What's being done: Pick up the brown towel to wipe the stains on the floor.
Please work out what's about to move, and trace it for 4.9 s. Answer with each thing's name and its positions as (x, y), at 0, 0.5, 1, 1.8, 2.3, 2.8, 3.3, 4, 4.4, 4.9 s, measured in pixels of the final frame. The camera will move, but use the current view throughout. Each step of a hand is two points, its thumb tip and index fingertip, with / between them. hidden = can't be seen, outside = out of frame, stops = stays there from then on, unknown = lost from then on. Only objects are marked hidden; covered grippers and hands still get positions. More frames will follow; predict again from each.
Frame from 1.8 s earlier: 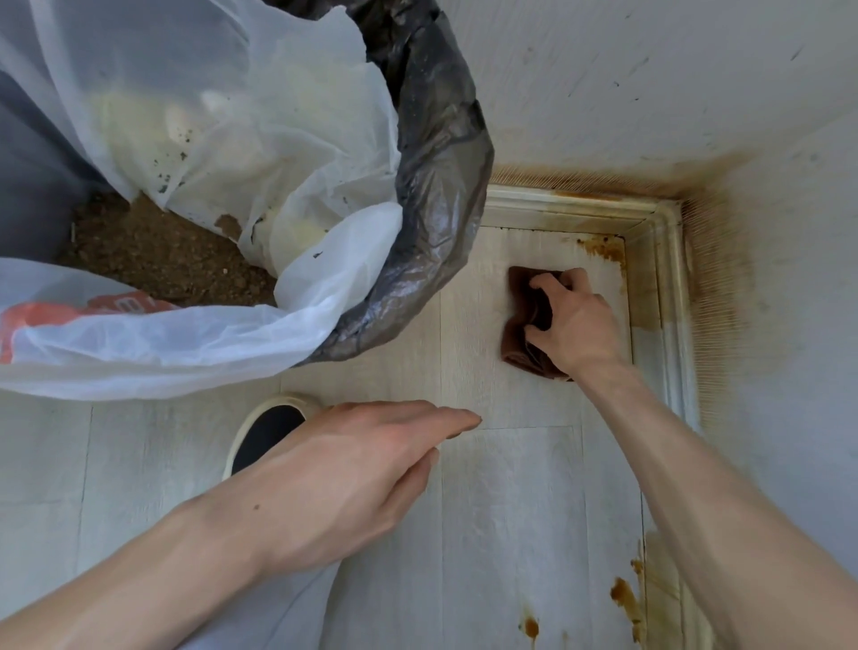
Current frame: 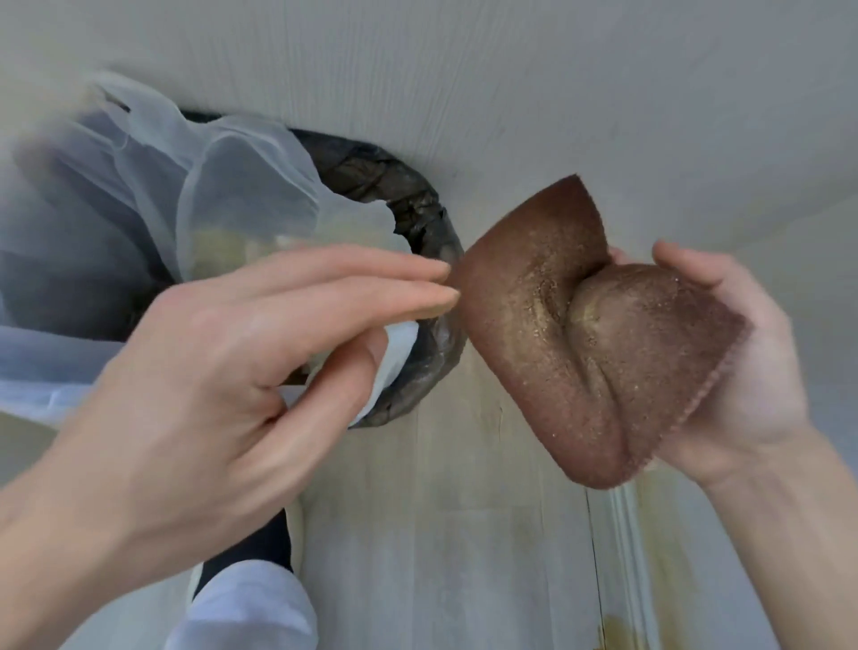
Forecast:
brown towel: hidden (331, 276) (346, 275) (663, 355) (526, 463) (481, 462) (509, 506) (378, 489) (522, 385) (393, 409)
beige trash bin lined with plastic bags: (228, 248) (228, 248) (228, 248) (228, 248) (228, 248) (228, 248) (228, 248) (228, 248) (253, 279) (31, 261)

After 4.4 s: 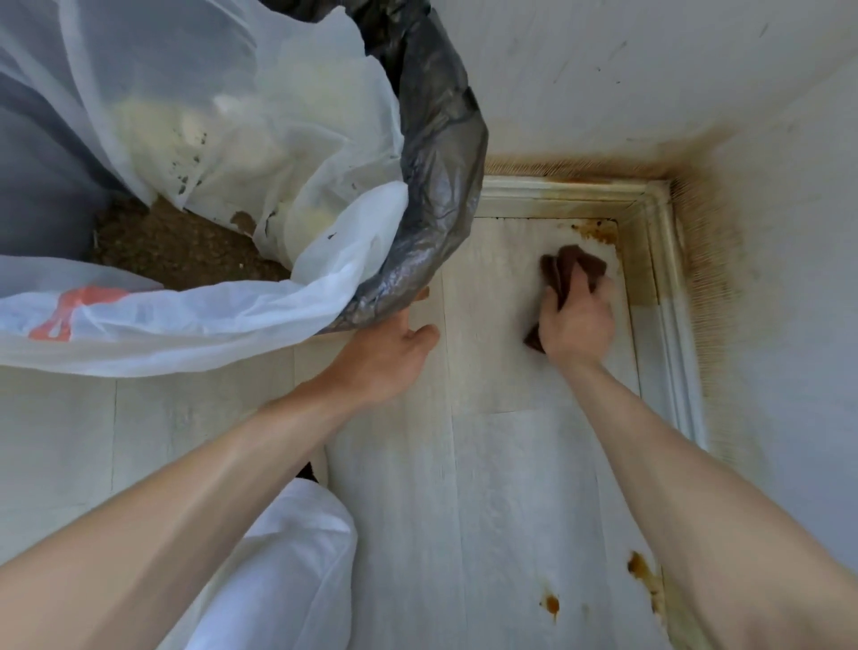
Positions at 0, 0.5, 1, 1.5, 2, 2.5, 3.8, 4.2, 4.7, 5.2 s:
brown towel: (563, 279) (417, 318) (231, 307) (258, 237) (424, 293) (248, 557) outside (517, 503) (571, 584) (452, 454)
beige trash bin lined with plastic bags: (228, 181) outside outside (100, 263) stops
left hand: (434, 329)/(437, 314) (211, 295)/(140, 222) (161, 322)/(116, 251) outside (87, 440)/(113, 382) (9, 451)/(42, 386) (486, 520)/(525, 511) (411, 454)/(447, 443) (369, 385)/(396, 367) (367, 344)/(389, 323)
right hand: (554, 287)/(580, 266) (432, 351)/(422, 310) (232, 355)/(217, 321) (256, 267)/(242, 231) (420, 313)/(425, 275) (277, 602)/(229, 574) outside (501, 506)/(539, 480) (561, 589)/(597, 562) (464, 491)/(449, 439)

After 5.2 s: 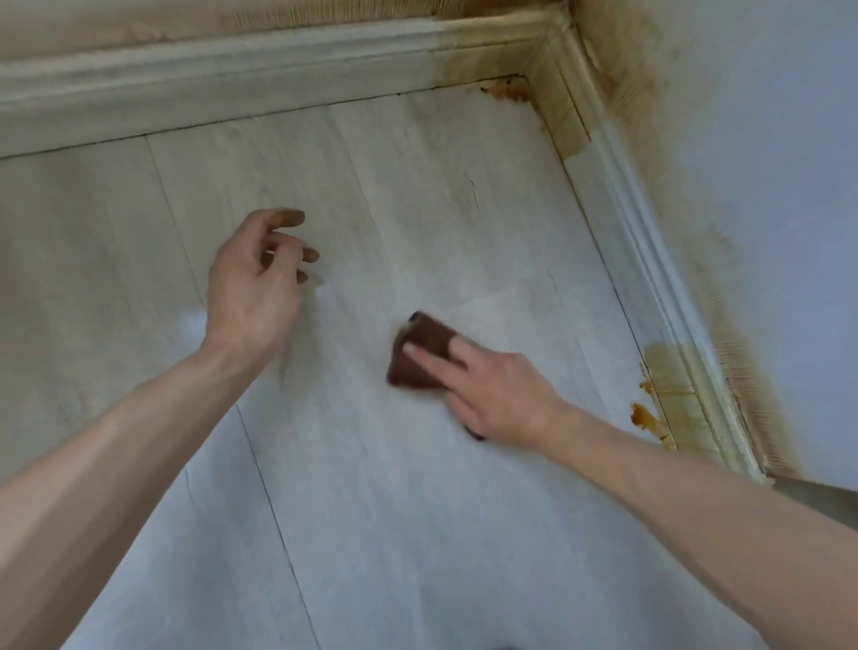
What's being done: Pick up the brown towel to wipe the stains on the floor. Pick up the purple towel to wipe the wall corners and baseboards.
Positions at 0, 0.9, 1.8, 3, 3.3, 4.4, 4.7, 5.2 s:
brown towel: (422, 355) (374, 116) (252, 126) hidden hidden hidden hidden hidden
purple towel with black trim: hidden hidden hidden hidden hidden hidden (645, 393) (667, 530)
left hand: (282, 247)/(302, 216) (303, 254)/(294, 207) (311, 258)/(295, 222) unknown
right hand: (447, 390)/(415, 340) (374, 136)/(385, 106) (279, 163)/(269, 134) unknown

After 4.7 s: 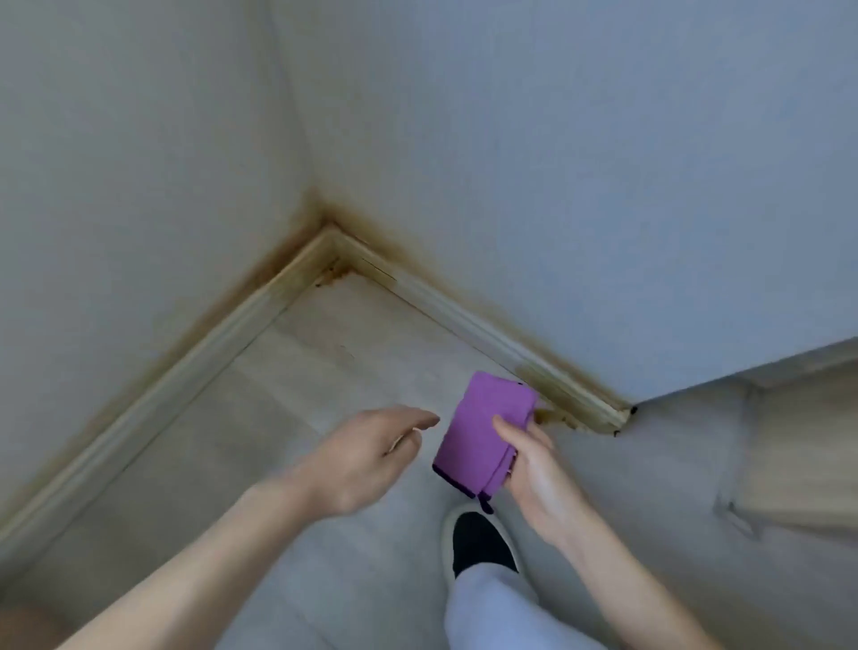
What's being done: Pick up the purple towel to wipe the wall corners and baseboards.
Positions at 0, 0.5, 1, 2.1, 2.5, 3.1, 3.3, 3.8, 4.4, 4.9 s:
purple towel with black trim: (484, 434) (605, 481) (681, 483) (659, 440) (659, 446) (684, 354) (656, 357) (645, 376) (671, 395) (673, 386)
left hand: (414, 427)/(438, 411) (460, 444)/(473, 439) (466, 440)/(483, 439) (537, 442)/(547, 445) (515, 429)/(527, 427) (503, 414)/(524, 416) (486, 426)/(505, 417) (493, 412)/(512, 412) (492, 414)/(512, 421) (508, 421)/(523, 429)
right hand: (492, 422)/(481, 415) (604, 503)/(607, 470) (694, 476)/(689, 484) (660, 463)/(641, 432) (664, 472)/(643, 429) (699, 362)/(692, 355) (678, 364)/(665, 352) (667, 388)/(652, 375) (656, 415)/(641, 398) (661, 404)/(647, 390)

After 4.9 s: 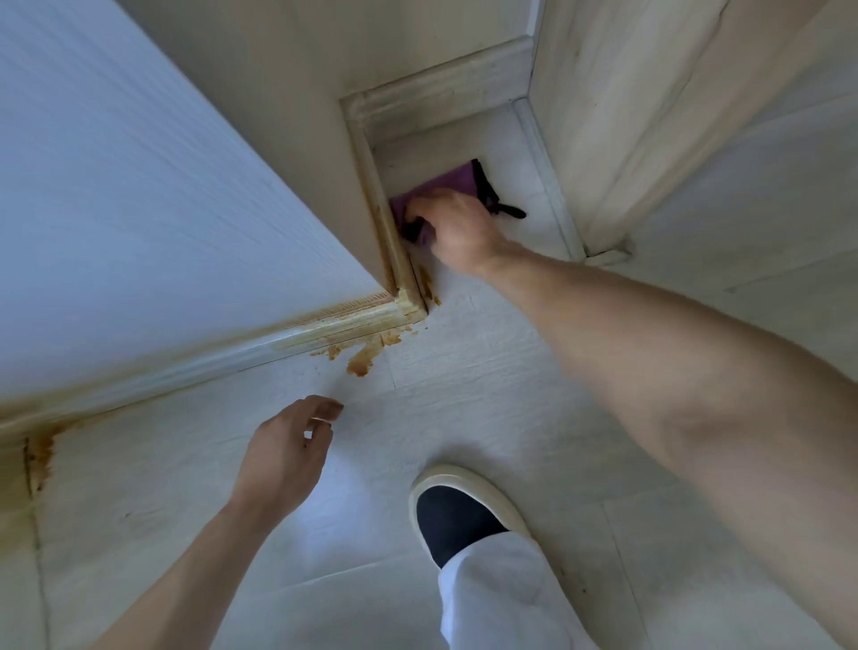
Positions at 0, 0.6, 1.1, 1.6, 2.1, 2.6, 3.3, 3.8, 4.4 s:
purple towel with black trim: (440, 193) (449, 219) (460, 266) (466, 282) (472, 295) (470, 304) (441, 361) (348, 396) (376, 380)
left hand: (317, 421)/(340, 409) (339, 422)/(360, 415) (332, 446)/(354, 437) (340, 441)/(361, 432) (345, 458)/(369, 449) (334, 471)/(359, 459) (340, 506)/(365, 489) (357, 508)/(374, 486) (340, 502)/(358, 478)
right hand: (437, 231)/(416, 230) (453, 250)/(425, 251) (472, 295)/(445, 300) (475, 327)/(440, 320) (478, 337)/(446, 320) (476, 333)/(445, 323) (451, 379)/(420, 366) (352, 425)/(328, 407) (383, 416)/(346, 390)

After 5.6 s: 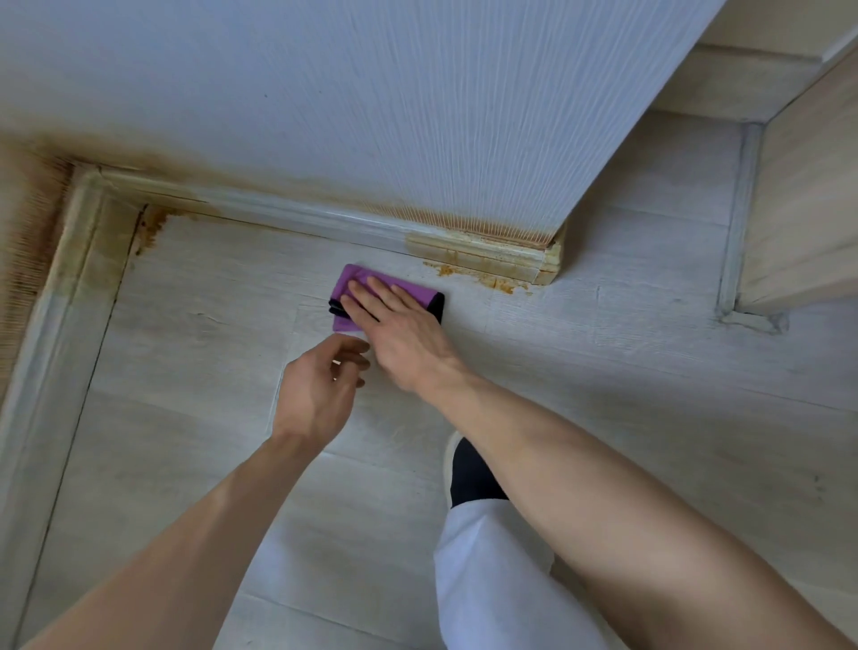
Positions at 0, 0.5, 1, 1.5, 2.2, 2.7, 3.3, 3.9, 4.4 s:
purple towel with black trim: (383, 295) (443, 281) (491, 291) (506, 300) (538, 306) (583, 319) (573, 328) (469, 287) (453, 282)
left hand: (342, 368)/(366, 350) (357, 361)/(383, 343) (368, 380)/(394, 364) (414, 381)/(437, 371) (428, 370)/(450, 362) (396, 374)/(420, 366) (431, 382)/(452, 374) (402, 382)/(422, 373) (391, 383)/(411, 373)
right hand: (377, 323)/(346, 281) (445, 307)/(410, 273) (501, 315)/(461, 285) (516, 321)/(479, 295) (544, 325)/(506, 299) (600, 336)/(563, 308) (558, 359)/(541, 318) (461, 312)/(447, 294) (453, 312)/(435, 287)

